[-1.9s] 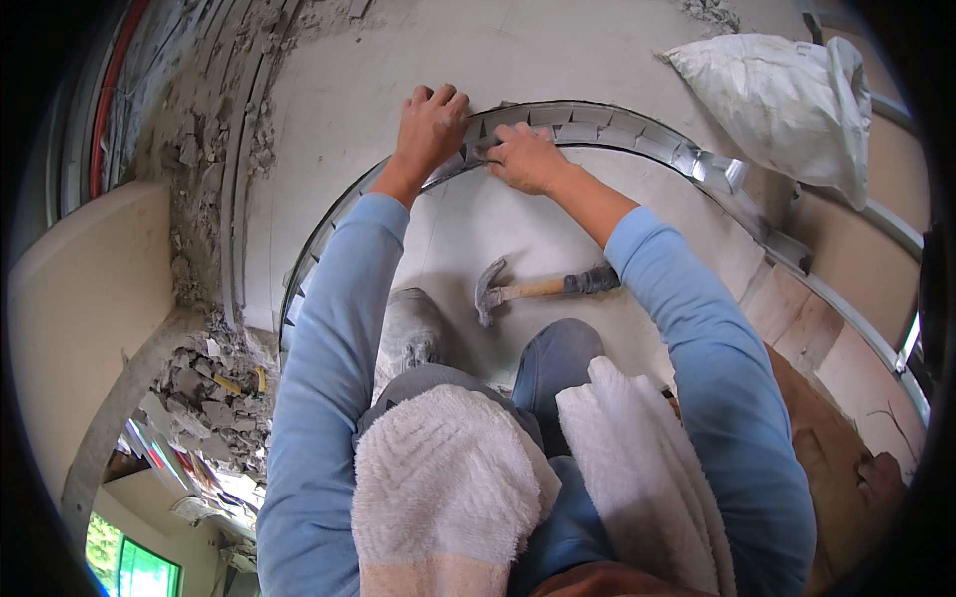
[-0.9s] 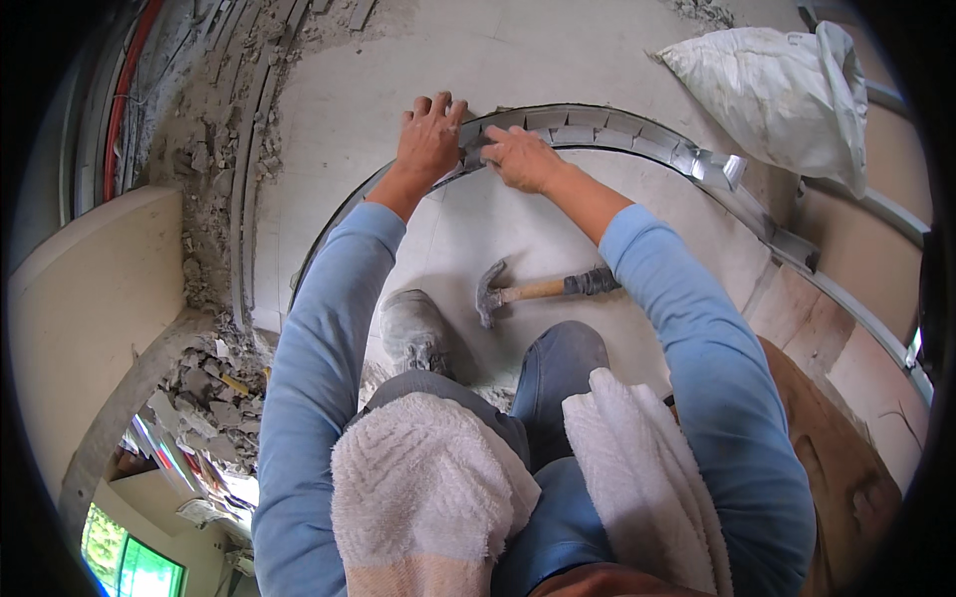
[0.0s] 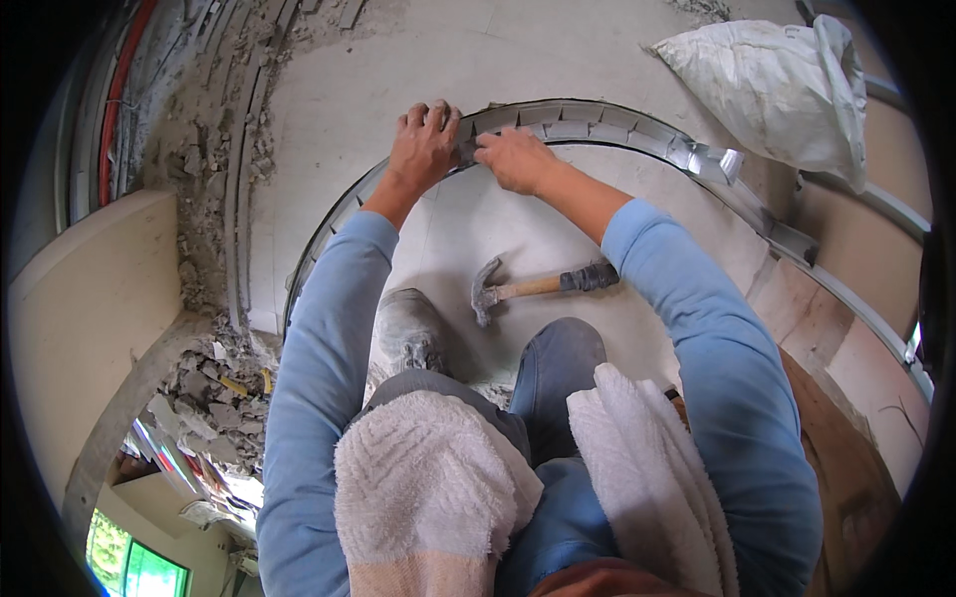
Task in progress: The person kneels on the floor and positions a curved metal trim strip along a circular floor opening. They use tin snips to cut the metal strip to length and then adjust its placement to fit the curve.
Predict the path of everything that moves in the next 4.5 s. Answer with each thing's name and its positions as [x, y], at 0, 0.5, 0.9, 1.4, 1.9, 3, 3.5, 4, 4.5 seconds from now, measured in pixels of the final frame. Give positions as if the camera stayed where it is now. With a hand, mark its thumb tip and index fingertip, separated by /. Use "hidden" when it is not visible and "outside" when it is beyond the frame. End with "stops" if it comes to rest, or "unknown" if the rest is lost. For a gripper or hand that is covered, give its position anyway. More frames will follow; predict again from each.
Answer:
curved notched metal track strip: [535, 121] [532, 122] [488, 131] [438, 153] [436, 153] [442, 147] [423, 160] [401, 176] [399, 181]
left hand: [452, 148]/[456, 109] [452, 147]/[457, 110] [407, 200]/[399, 181] [397, 209]/[392, 213] [397, 211]/[391, 213] [394, 186]/[385, 175] [404, 209]/[397, 192] [404, 208]/[398, 193] [410, 214]/[396, 196]
right hand: [494, 164]/[487, 163] [492, 165]/[485, 163] [505, 157]/[504, 150] [456, 180]/[457, 175] [457, 173]/[458, 172] [450, 174]/[447, 169] [446, 171]/[447, 163] [396, 163]/[382, 145] [395, 164]/[389, 148]

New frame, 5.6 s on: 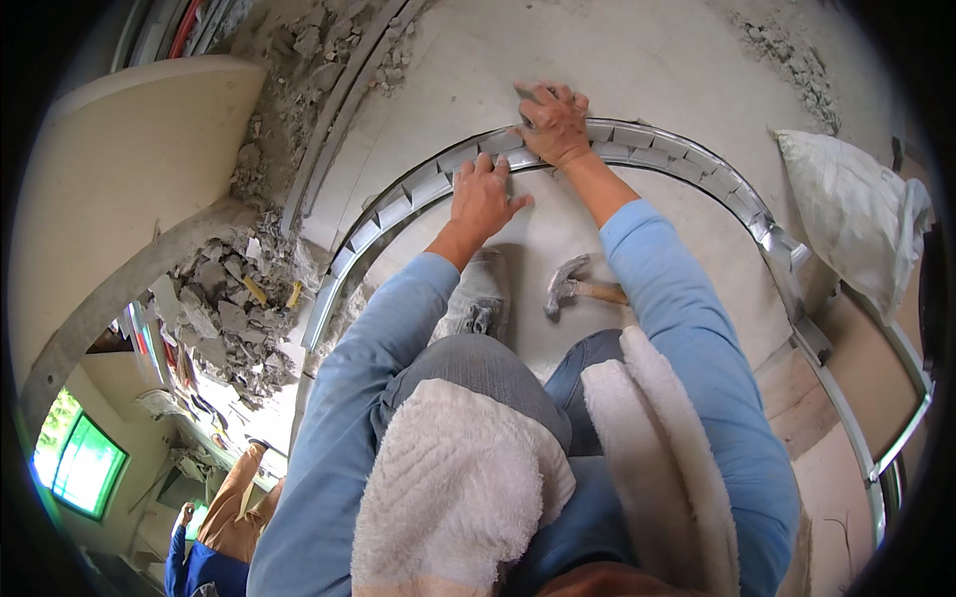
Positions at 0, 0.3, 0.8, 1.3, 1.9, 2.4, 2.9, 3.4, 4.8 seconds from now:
curved notched metal track strip: [515, 148] [514, 145] [509, 147] [508, 143] [508, 146] [504, 145] [590, 127] [611, 121] [611, 121]
left hand: [525, 200]/[502, 162] [524, 196]/[502, 164] [524, 200]/[502, 164] [524, 201]/[500, 162] [530, 205]/[506, 161] [468, 208]/[448, 180] [395, 221]/[382, 213] [300, 296]/[281, 283] [259, 333]/[252, 318]
right hand: [517, 131]/[526, 117] [517, 129]/[522, 111] [516, 130]/[526, 114] [513, 134]/[515, 104] [504, 133]/[518, 94] [525, 128]/[540, 92] [657, 280]/[675, 273] [641, 334]/[655, 316] [653, 303]/[662, 296]

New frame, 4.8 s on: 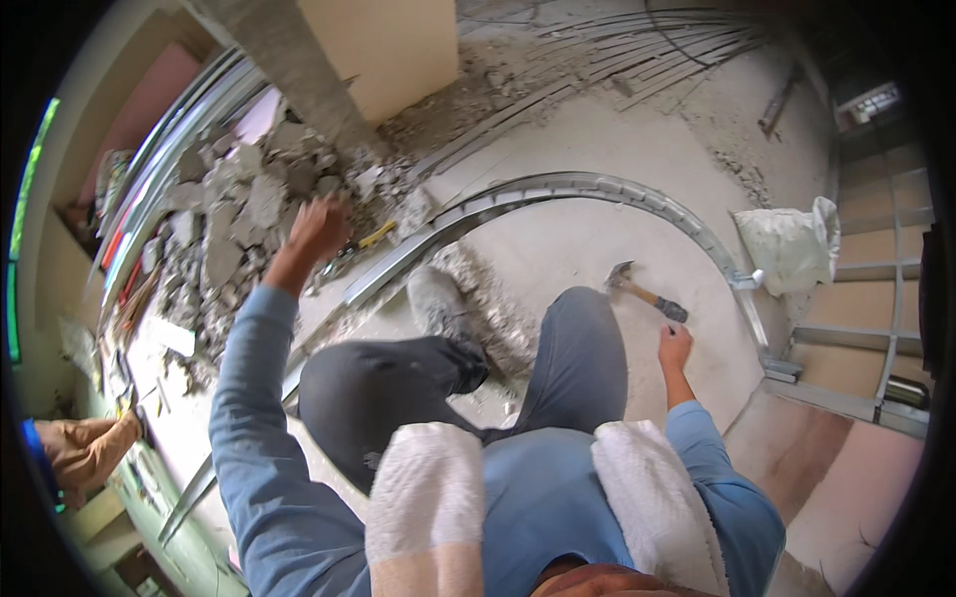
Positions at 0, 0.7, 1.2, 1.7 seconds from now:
curved notched metal track strip: [545, 185] [538, 178] [523, 181] [499, 194]
left hand: [342, 228]/[343, 213] [403, 272]/[406, 254] [406, 274]/[415, 264] [412, 277]/[419, 271]
right hand: [663, 330]/[668, 326] [568, 209]/[558, 197] [563, 217]/[544, 207] [551, 217]/[546, 209]

